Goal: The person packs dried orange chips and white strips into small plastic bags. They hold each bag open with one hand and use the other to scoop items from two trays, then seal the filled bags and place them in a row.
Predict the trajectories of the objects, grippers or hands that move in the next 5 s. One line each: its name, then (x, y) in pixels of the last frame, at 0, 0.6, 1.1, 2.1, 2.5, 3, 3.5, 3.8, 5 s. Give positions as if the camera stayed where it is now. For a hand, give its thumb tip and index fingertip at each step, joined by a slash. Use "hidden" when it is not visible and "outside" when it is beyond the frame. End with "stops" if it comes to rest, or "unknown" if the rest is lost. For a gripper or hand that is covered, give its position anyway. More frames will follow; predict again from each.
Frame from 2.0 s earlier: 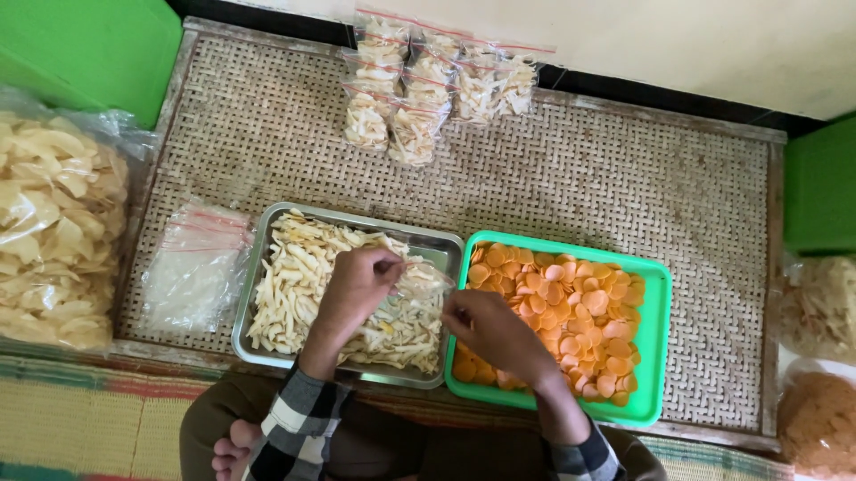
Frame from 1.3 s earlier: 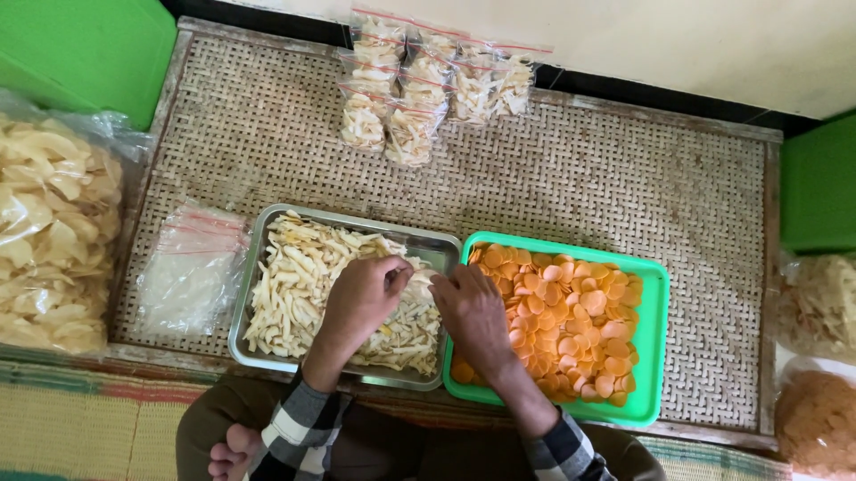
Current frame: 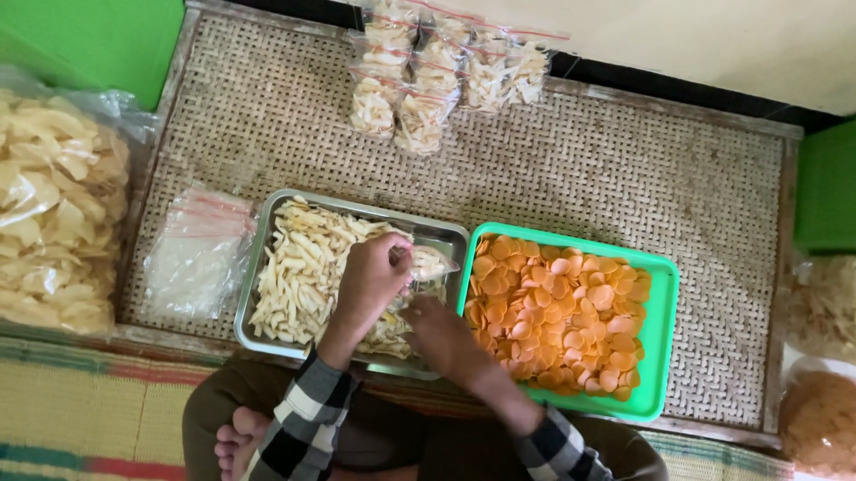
right hand: (404, 340)/(401, 321) (380, 335)/(382, 322) (446, 346)/(431, 335) (445, 278)/(449, 284) (434, 333)/(429, 324) (400, 331)/(392, 318) (398, 333)/(366, 318) (387, 322)/(370, 314) (435, 312)/(430, 301)

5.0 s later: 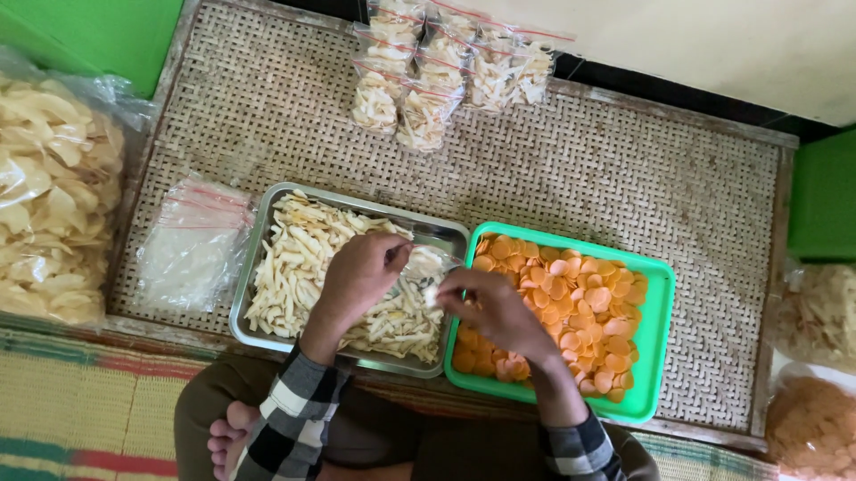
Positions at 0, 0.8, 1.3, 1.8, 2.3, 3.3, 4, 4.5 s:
right hand: (437, 305)/(433, 294) (448, 282)/(445, 263) (401, 320)/(393, 300) (397, 302)/(392, 297) (451, 299)/(449, 298) (454, 277)/(451, 274) (440, 265)/(444, 261) (441, 348)/(430, 350)

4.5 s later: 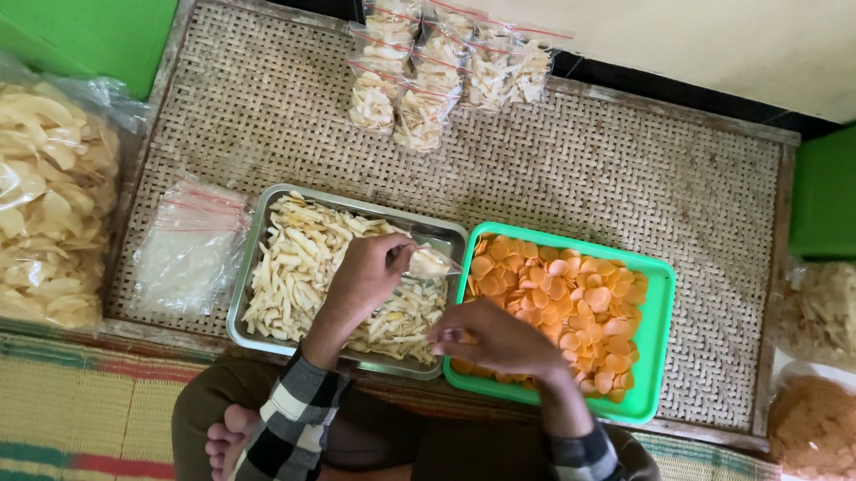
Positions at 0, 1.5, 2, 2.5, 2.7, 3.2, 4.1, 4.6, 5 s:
right hand: (438, 348)/(427, 350) (424, 319)/(417, 308) (438, 266)/(438, 261) (435, 262)/(437, 260) (450, 257)/(449, 254) (391, 325)/(379, 306) (405, 318)/(402, 315) (437, 272)/(439, 263) (406, 327)/(398, 310)

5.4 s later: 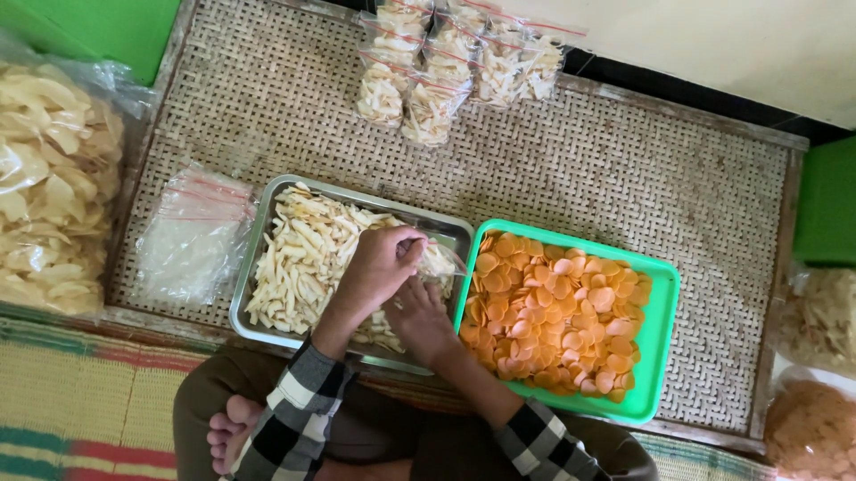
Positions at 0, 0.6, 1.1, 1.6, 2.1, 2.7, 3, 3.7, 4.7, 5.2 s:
right hand: (388, 319)/(387, 309) (395, 306)/(396, 305) (460, 273)/(463, 266) (444, 262)/(446, 259) (428, 335)/(421, 323) (396, 305)/(391, 304) (404, 313)/(399, 307) (446, 271)/(445, 271) (406, 310)/(403, 292) (404, 312)/(404, 309)

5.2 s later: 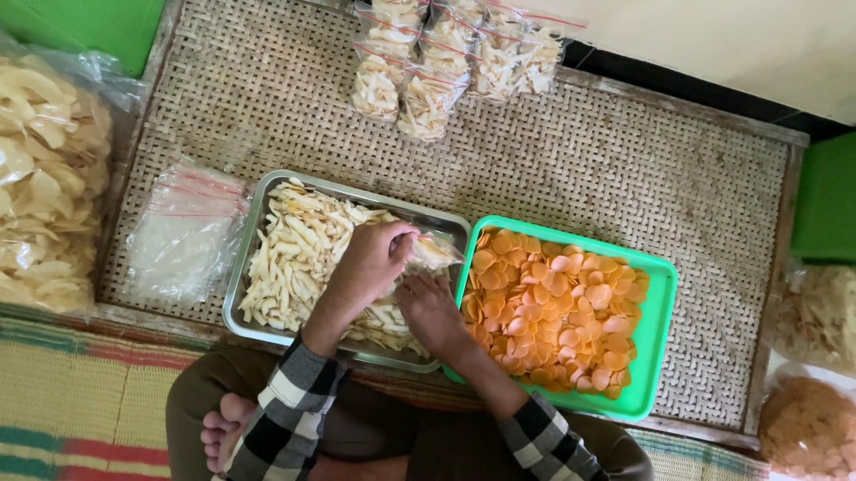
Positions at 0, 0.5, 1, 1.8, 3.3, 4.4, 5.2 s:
right hand: (402, 306)/(402, 303) (422, 312)/(421, 302) (462, 256)/(462, 254) (455, 268)/(456, 257) (468, 264)/(470, 257) (455, 260)/(456, 249) (443, 267)/(442, 260)

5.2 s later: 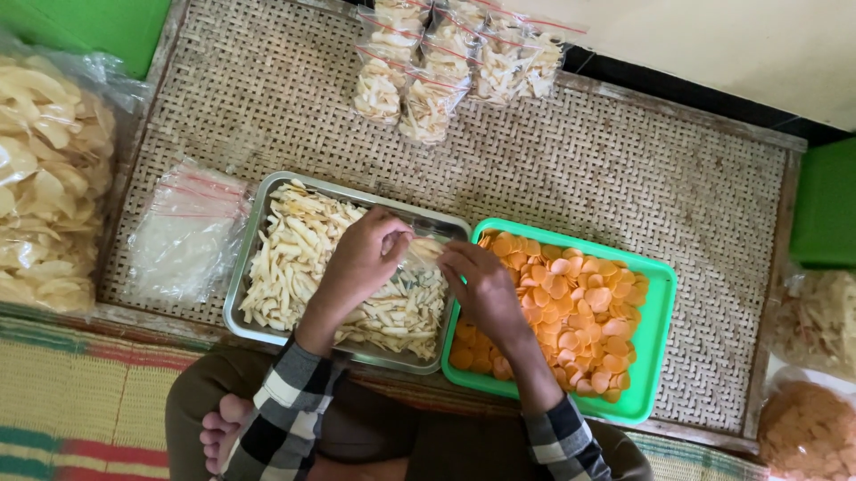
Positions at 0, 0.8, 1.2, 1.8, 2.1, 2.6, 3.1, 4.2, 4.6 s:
small clear zip bag of white strips: (423, 251) (430, 252) (434, 258) (437, 268) (430, 282) (428, 263) (461, 236) (504, 97) (502, 99)
left hand: (404, 237)/(409, 235) (420, 239)/(424, 237) (423, 252)/(430, 246) (428, 279)/(438, 260) (412, 254)/(418, 240) (429, 298)/(428, 245) (452, 252)/(453, 225) (461, 242)/(457, 206) (454, 242)/(450, 207)
right hand: (440, 267)/(438, 260) (450, 250)/(455, 232) (480, 237)/(447, 232) (436, 286)/(421, 294) (438, 286)/(429, 292) (443, 268)/(443, 264) (474, 228)/(474, 220) (511, 75)/(511, 73) (507, 83)/(523, 50)

